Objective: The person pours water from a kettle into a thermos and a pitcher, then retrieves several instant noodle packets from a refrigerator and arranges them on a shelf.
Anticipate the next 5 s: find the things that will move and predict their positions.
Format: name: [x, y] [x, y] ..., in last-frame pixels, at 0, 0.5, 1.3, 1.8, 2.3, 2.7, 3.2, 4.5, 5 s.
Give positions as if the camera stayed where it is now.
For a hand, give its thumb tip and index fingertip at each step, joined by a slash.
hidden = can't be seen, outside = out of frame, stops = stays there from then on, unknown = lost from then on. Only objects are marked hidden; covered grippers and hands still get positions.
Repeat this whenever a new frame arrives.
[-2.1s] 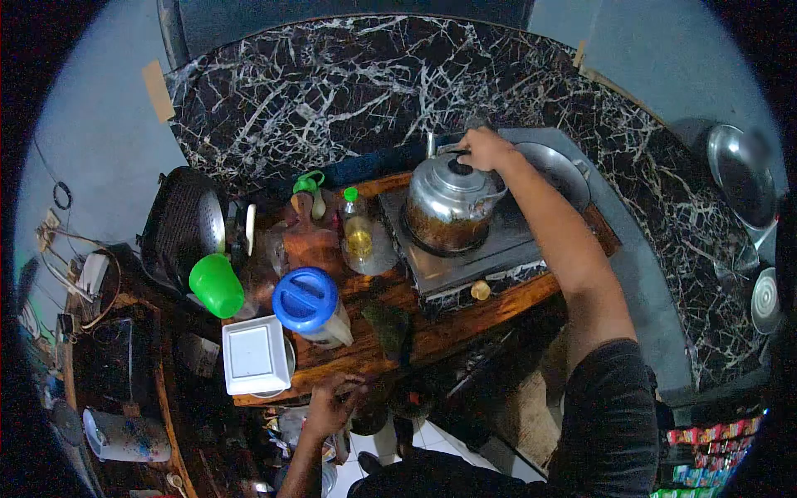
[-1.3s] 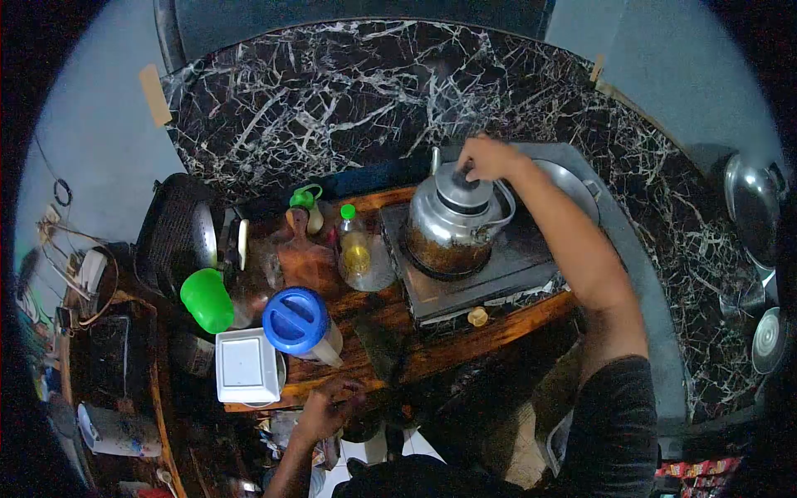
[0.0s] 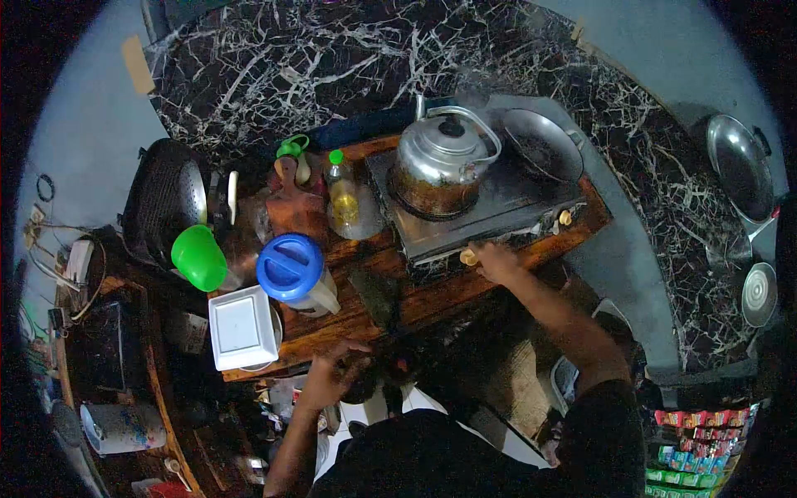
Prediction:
dark cloth: [375, 295] [375, 295] [377, 294] [357, 367] [331, 334] [326, 337] [286, 407] [402, 349] [544, 168]
plastic pitcher with blue lid: [296, 275] [296, 275] [296, 275] [296, 275] [291, 269] [280, 261] stops
left hand: [364, 363]/[365, 351] [350, 377]/[351, 365] [369, 359]/[366, 348] [333, 386]/[323, 375] [311, 305]/[288, 289] [310, 326]/[283, 305] [290, 414]/[275, 398] [398, 493]/[396, 479] [374, 385]/[370, 369]
right hand: [478, 266]/[472, 247] [474, 265]/[472, 244] [376, 318]/[395, 309] [362, 348]/[369, 335] [331, 295]/[343, 282] [331, 311]/[337, 298] [287, 387]/[297, 380] [395, 347]/[402, 338] [519, 138]/[522, 140]

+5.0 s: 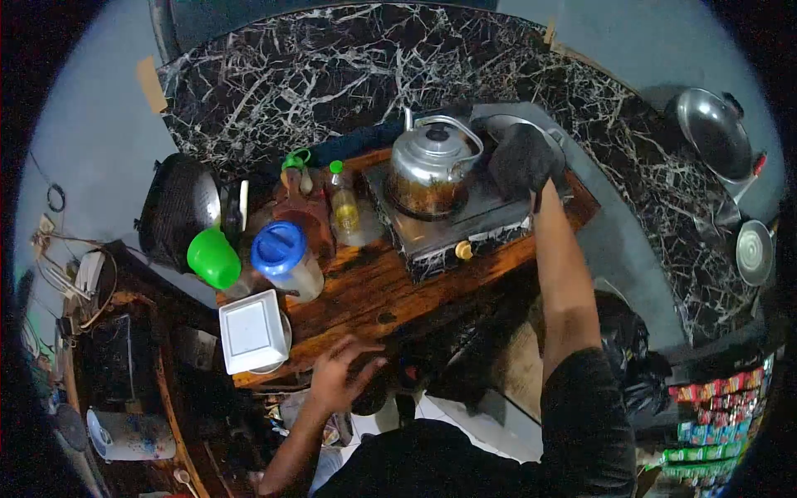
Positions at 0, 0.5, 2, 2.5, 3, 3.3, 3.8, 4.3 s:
metal kettle: [431, 168] [430, 172] [292, 384] [178, 456] [118, 405] [106, 384] [90, 389] [83, 389]
kettle lid with black knob: [437, 138] [437, 138] [318, 305] [156, 426] [93, 390] [76, 366] [67, 385] [64, 389]
dark cloth: [524, 162] [472, 136] [362, 214] [128, 385] [67, 359] [52, 337] hidden hidden
white floral thermos: [131, 435] [131, 435] [131, 435] [130, 432] [130, 425] [129, 423] [129, 417] [130, 417]
left hand: [381, 363]/[377, 347] [367, 345]/[362, 330] [200, 479]/[192, 476] [155, 471]/[136, 475] [136, 441]/[111, 453] [135, 444]/[113, 451] stops
right hand: [498, 137]/[502, 139] [455, 116]/[459, 113] [344, 217]/[325, 154] [124, 390]/[108, 363] [66, 371]/[58, 349] [54, 350]/[46, 332] unknown

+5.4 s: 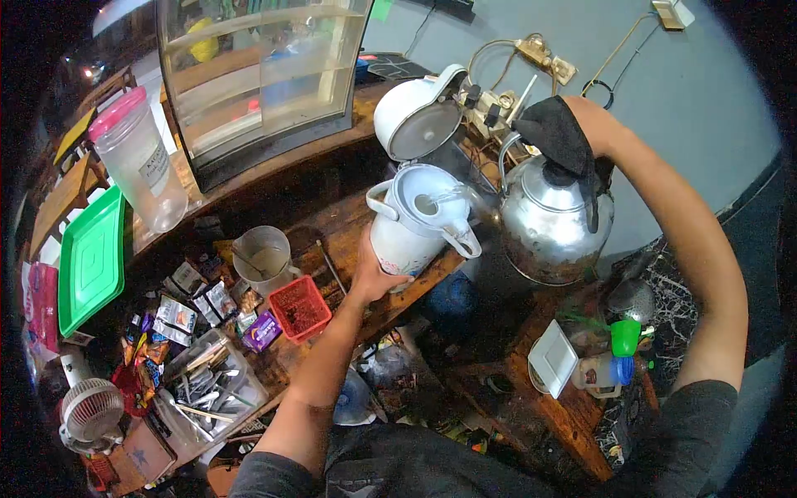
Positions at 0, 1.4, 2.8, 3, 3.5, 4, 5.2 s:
dark cloth: [557, 134] [543, 131] [536, 128] [535, 127] [533, 129] stops
right hand: [536, 131]/[541, 126] [532, 146]/[527, 126] [528, 139]/[527, 123] [529, 143]/[529, 125] [522, 142]/[529, 126] [529, 141]/[528, 119] [522, 143]/[520, 124]

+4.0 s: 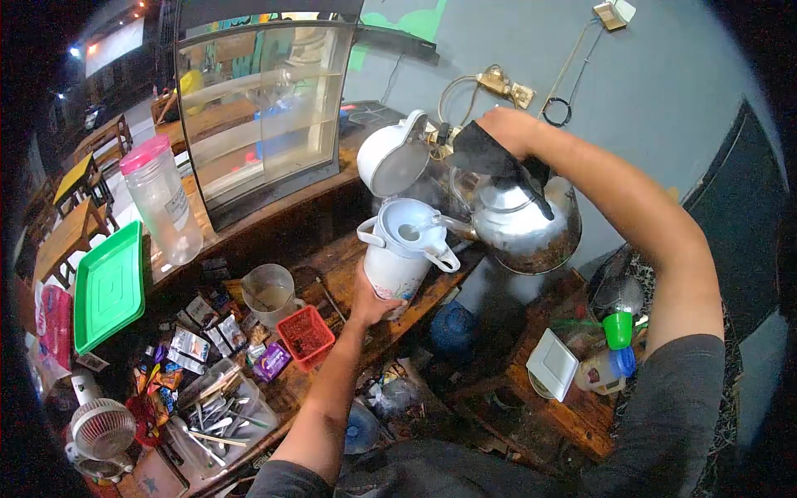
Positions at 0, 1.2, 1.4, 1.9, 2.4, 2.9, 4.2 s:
dark cloth: [487, 153] [484, 154] [484, 154] [480, 154] [475, 151] [473, 151] [467, 153]
right hand: [486, 163]/[484, 145] [479, 166]/[476, 151] [479, 167]/[479, 148] [473, 164]/[479, 149] [471, 160]/[474, 146] [471, 161]/[474, 148] [465, 164]/[463, 149]

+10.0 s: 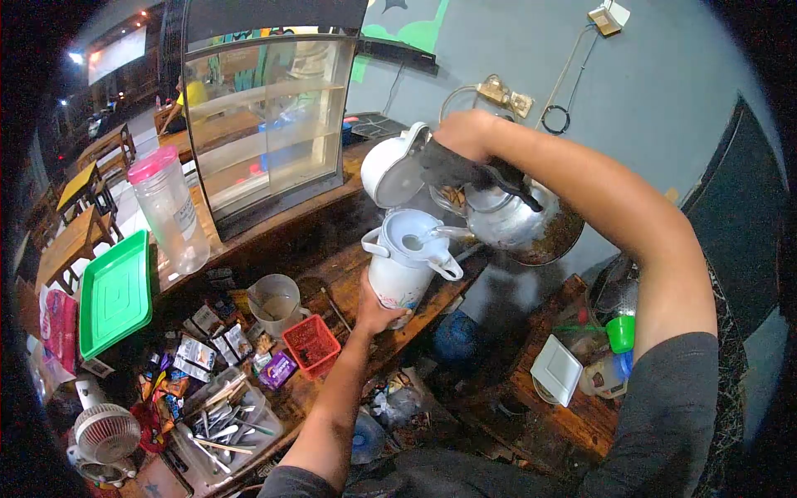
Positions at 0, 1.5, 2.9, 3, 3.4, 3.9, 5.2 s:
metal kettle: [522, 219] [521, 220] [528, 228] [528, 228] [528, 239] [527, 265] [671, 404]
kettle lid with black knob: [486, 197] [485, 196] [496, 199] [497, 200] [508, 207] [540, 221] [688, 394]
dark cloth: [457, 168] [456, 169] [470, 167] [471, 167] [494, 170] [547, 184] [700, 388]
left hand: [403, 310]/[370, 267] [406, 310]/[373, 265] [424, 380]/[399, 350] [423, 393]/[406, 365] [413, 422]/[407, 406] [395, 439]/[398, 431] [468, 477]/[463, 474]
right hand: [451, 165]/[455, 152] [449, 162]/[452, 150] [477, 160]/[477, 151] [478, 160]/[480, 152] [499, 169]/[504, 160] [548, 187]/[555, 180] [702, 395]/[707, 391]

